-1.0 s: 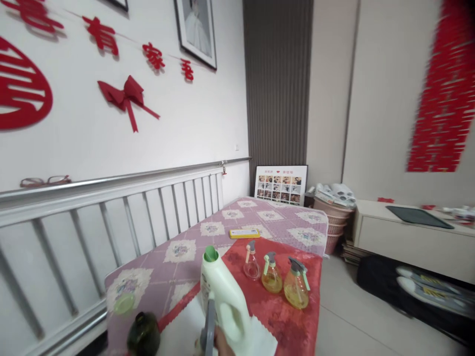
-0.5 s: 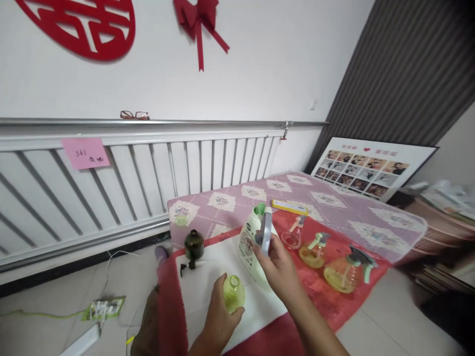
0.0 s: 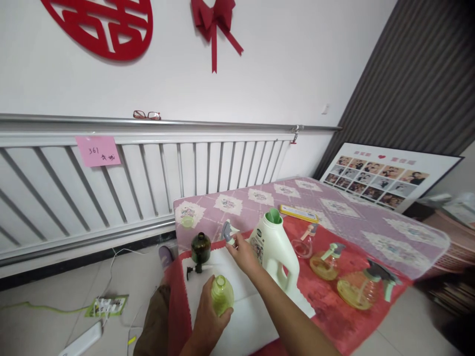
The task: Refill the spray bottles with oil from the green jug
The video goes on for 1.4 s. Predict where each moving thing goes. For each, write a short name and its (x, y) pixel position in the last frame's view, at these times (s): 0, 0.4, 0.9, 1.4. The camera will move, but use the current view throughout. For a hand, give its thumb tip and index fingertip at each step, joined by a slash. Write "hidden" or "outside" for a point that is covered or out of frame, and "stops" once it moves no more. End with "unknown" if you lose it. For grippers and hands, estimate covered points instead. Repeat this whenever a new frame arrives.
gray trigger spray head: (229, 233) (220, 237) (216, 242) (216, 242)
right hand: (226, 243)/(228, 240) (220, 244)/(223, 240) (239, 263)/(238, 252) unknown

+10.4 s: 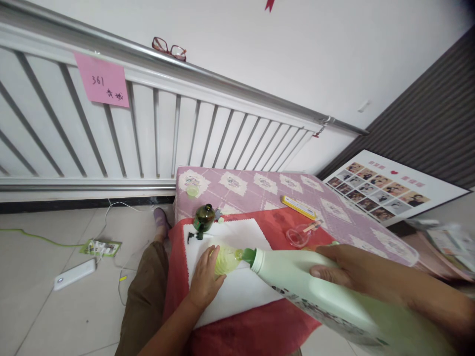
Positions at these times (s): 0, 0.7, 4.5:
pale green jug: (325, 295) (326, 295) (319, 282)
right hand: (309, 266)/(314, 269) (310, 266)/(316, 274) (317, 256)/(315, 257)

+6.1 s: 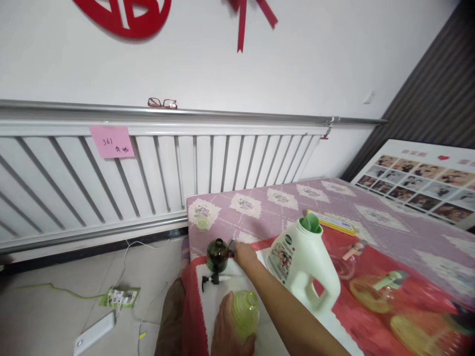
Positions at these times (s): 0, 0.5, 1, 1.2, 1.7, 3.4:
gray trigger spray head: (232, 247) (286, 231) (288, 262) (264, 268) (256, 288) (254, 296)
right hand: (229, 250)/(231, 245) (274, 240)/(275, 233) (273, 276)/(278, 263) (255, 281)/(259, 270) (251, 301)/(249, 286) (242, 303)/(244, 298)

